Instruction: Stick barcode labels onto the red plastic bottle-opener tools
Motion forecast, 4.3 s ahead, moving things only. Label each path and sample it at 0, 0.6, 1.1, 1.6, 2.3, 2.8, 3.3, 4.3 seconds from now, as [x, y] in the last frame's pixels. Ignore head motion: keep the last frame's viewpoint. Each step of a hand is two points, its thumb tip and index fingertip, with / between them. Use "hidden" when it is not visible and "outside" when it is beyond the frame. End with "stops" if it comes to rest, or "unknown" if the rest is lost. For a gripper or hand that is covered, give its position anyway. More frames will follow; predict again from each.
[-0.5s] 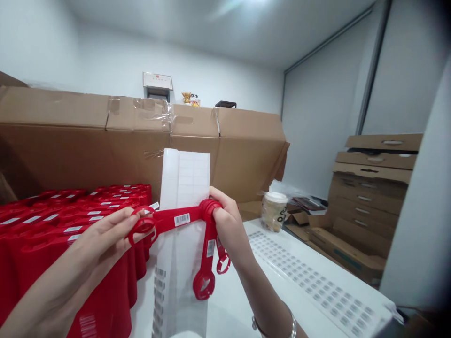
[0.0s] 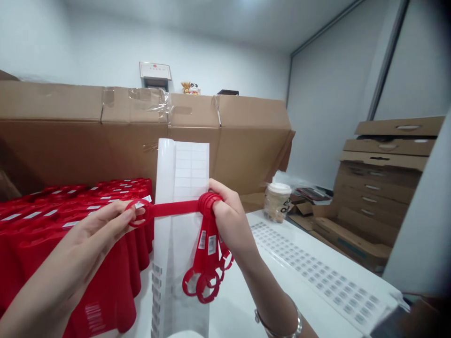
bunch of red plastic bottle openers: [203, 231] [210, 227] [206, 228] [185, 251] [186, 253] [186, 254] [180, 244] [225, 210]
white barcode label sheet: [180, 237] [190, 211] [187, 227] [164, 241] [164, 244] [166, 245] [162, 235] [210, 211]
small barcode sticker: [202, 240] [208, 234] [202, 231] [178, 257] [179, 261] [179, 263] [174, 249] [223, 216]
small barcode sticker: hidden hidden hidden [156, 227] [156, 226] [157, 225] [157, 216] [209, 189]
right hand: [207, 201]/[209, 205] [218, 197]/[220, 199] [213, 195]/[212, 198] [191, 213]/[188, 219] [187, 215]/[182, 219] [189, 214]/[188, 219] [188, 210]/[175, 206] [226, 186]/[221, 185]

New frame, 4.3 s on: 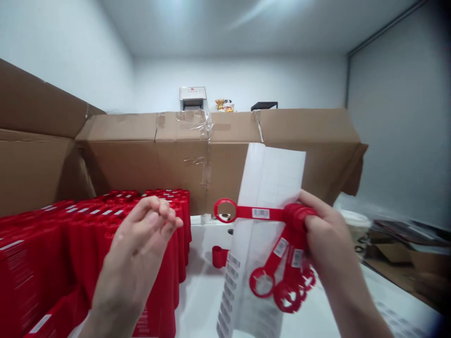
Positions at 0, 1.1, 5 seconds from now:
bunch of red plastic bottle openers: [283, 240] [263, 315] [224, 255]
white barcode label sheet: [264, 238] [212, 270] [212, 220]
small barcode sticker: [281, 247] outside hidden
left hand: [160, 207]/[159, 210] [232, 282]/[211, 265] [229, 241]/[217, 253]
right hand: [283, 212]/[277, 210] [277, 308]/[246, 293] [236, 239]/[230, 250]

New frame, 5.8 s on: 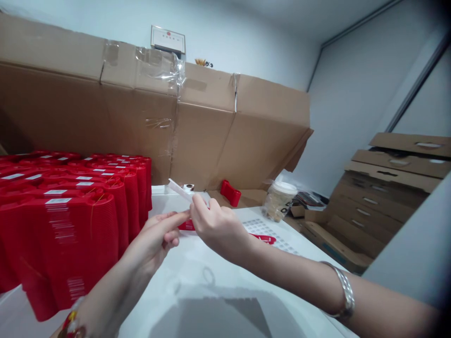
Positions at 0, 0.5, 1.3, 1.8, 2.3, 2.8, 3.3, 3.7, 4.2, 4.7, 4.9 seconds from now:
bunch of red plastic bottle openers: [189, 225] [208, 218] [202, 226] [208, 216] [207, 211] [204, 213] [220, 226] [216, 245] [223, 276] [185, 326] [184, 321]
white barcode label sheet: [185, 193] [203, 186] [185, 193] [182, 187] [185, 184] [188, 187] [204, 188] [199, 204] [194, 242] outside outside
left hand: [195, 210]/[181, 217] [201, 215]/[173, 225] [205, 225]/[195, 242] [210, 222]/[196, 231] [209, 222]/[194, 225] [200, 209]/[189, 222] [201, 215]/[171, 227] [198, 224]/[155, 230] [195, 247]/[156, 257] [171, 294]/[173, 285] [166, 293]/[167, 291]
right hand: [206, 209]/[205, 218] [231, 200]/[221, 213] [217, 212]/[210, 229] [217, 209]/[208, 221] [216, 205]/[210, 218] [220, 206]/[214, 222] [244, 206]/[223, 215] [239, 224]/[219, 225] [228, 234]/[213, 241] [182, 278]/[170, 281] [186, 275]/[173, 270]

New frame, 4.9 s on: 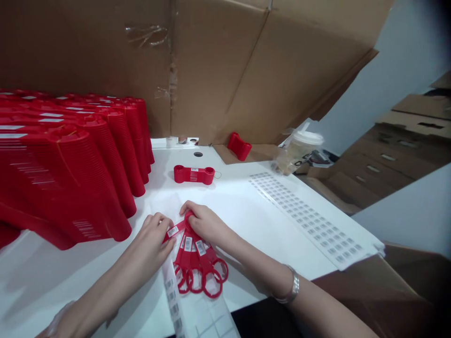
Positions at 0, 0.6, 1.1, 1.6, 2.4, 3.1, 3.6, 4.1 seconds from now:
bunch of red plastic bottle openers: [193, 253] [216, 213] [233, 237] [234, 245] [243, 239] [194, 167] [190, 165] [163, 168]
left hand: [175, 234]/[176, 232] [189, 194]/[188, 181] [228, 236]/[225, 229] [224, 223]/[223, 228] [230, 240]/[233, 248] [147, 177]/[151, 184] [126, 213]/[120, 217] unknown
right hand: [194, 220]/[181, 216] [230, 192]/[229, 188] [255, 231]/[250, 226] [257, 238]/[250, 237] [255, 249]/[243, 233] [198, 170]/[198, 166] [192, 169]/[192, 161] [156, 283]/[167, 283]

